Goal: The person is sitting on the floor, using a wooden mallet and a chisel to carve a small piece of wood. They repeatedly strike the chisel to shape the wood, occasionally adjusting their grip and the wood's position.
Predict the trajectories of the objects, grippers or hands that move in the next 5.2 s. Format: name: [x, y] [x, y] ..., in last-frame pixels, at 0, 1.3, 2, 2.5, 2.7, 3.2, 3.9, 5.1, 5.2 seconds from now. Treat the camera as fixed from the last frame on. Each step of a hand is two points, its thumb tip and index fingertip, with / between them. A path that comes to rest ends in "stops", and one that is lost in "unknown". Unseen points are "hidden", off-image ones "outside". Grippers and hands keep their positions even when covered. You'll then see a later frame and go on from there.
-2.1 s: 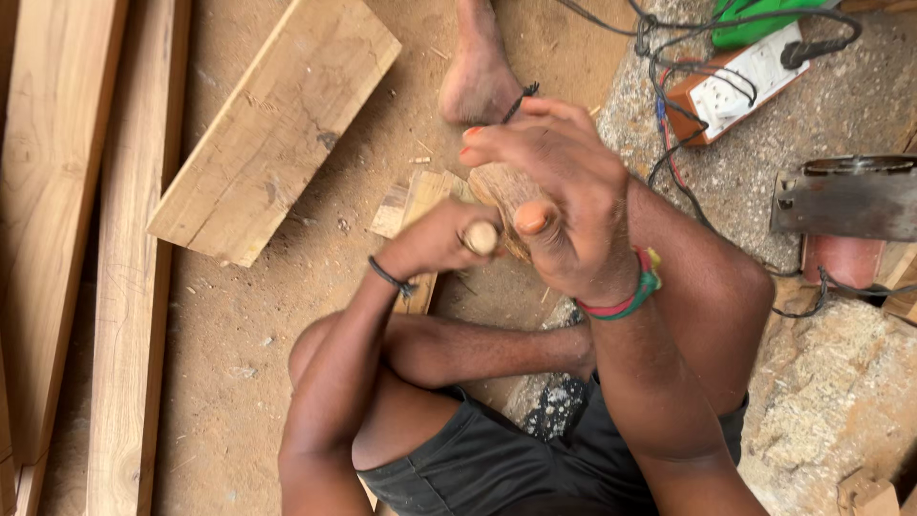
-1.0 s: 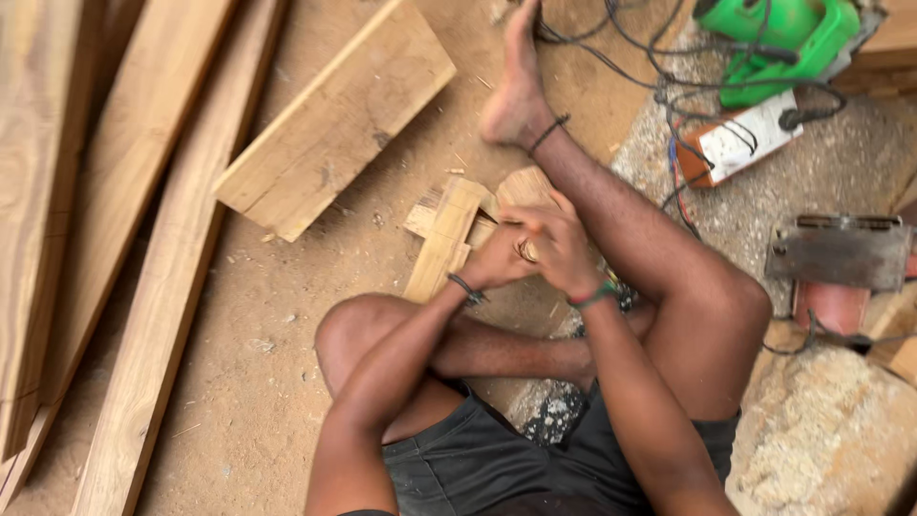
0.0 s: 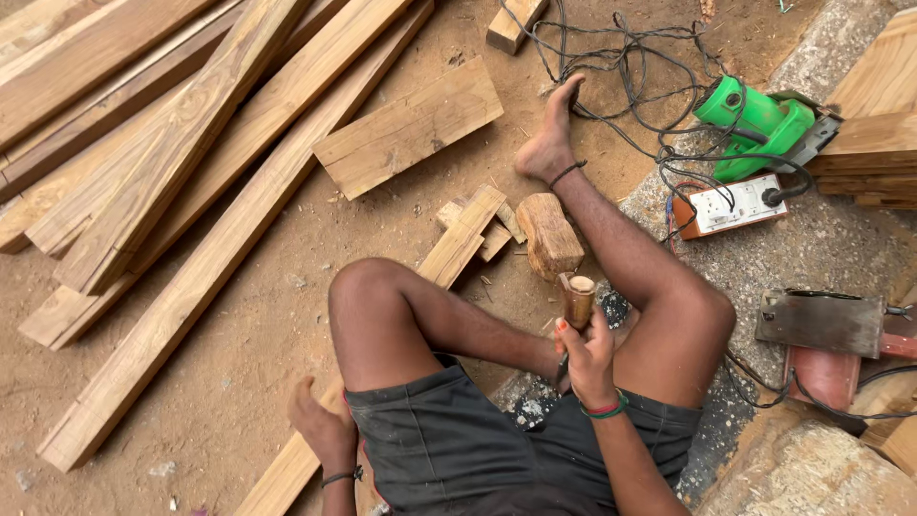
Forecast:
wooden-handled chisel: [577, 312] [580, 289] [563, 227] [562, 247] [558, 248] [558, 237] [556, 236] [521, 208] [523, 209]
long narrow notched wooden strip: [440, 267] [445, 280] [357, 433] stops
left hand: [344, 391]/[308, 379] [356, 409]/[339, 380] [580, 219]/[566, 202] [601, 214]/[583, 224] [593, 212]/[573, 225] [586, 202]/[574, 207] [577, 196]/[568, 201] [545, 211]/[534, 203] [551, 213]/[534, 208]
right hand: [563, 319]/[567, 306] [572, 279]/[580, 275] [540, 267]/[560, 242] [545, 255]/[557, 238] [544, 252]/[554, 237] [546, 253]/[554, 241] [554, 255]/[562, 247] [521, 246]/[528, 236] [522, 246]/[528, 236]

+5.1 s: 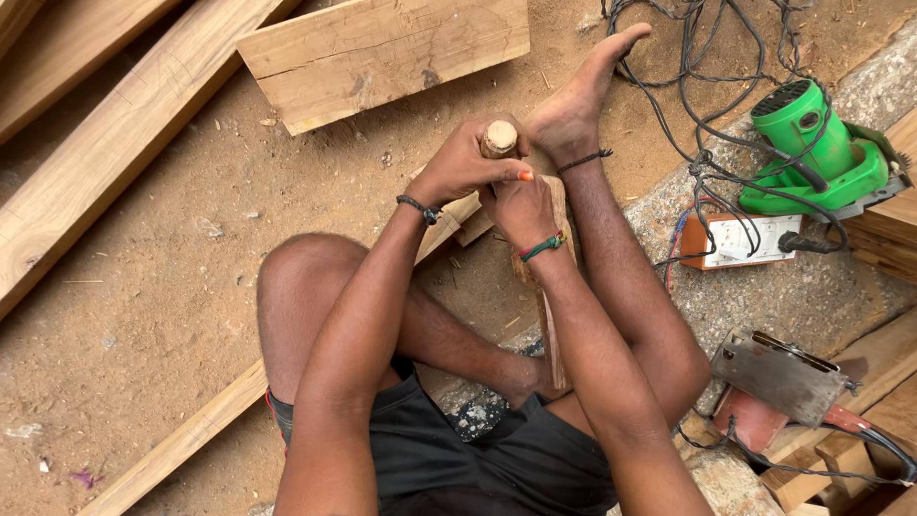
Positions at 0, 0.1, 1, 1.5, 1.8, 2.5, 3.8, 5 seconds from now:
wooden-handled chisel: [497, 145] [499, 147] [499, 177] [504, 175] [506, 175] [518, 175] [460, 101] [518, 170]
wooden mallet: [559, 229] [559, 229] [546, 247] [544, 241] [548, 242] [859, 330] [621, 242] [654, 241]
left hand: [530, 172]/[517, 153] [535, 173]/[516, 157] [530, 195]/[513, 186] [534, 192]/[515, 181] [534, 191]/[518, 179] [547, 195]/[528, 175] [499, 92]/[481, 87] [549, 186]/[533, 169]
right hand: [484, 185]/[496, 175] [486, 186]/[496, 175] [521, 286]/[569, 253] [525, 295]/[575, 253] [522, 294]/[575, 257] outside [584, 309]/[597, 292] [595, 298]/[604, 293]

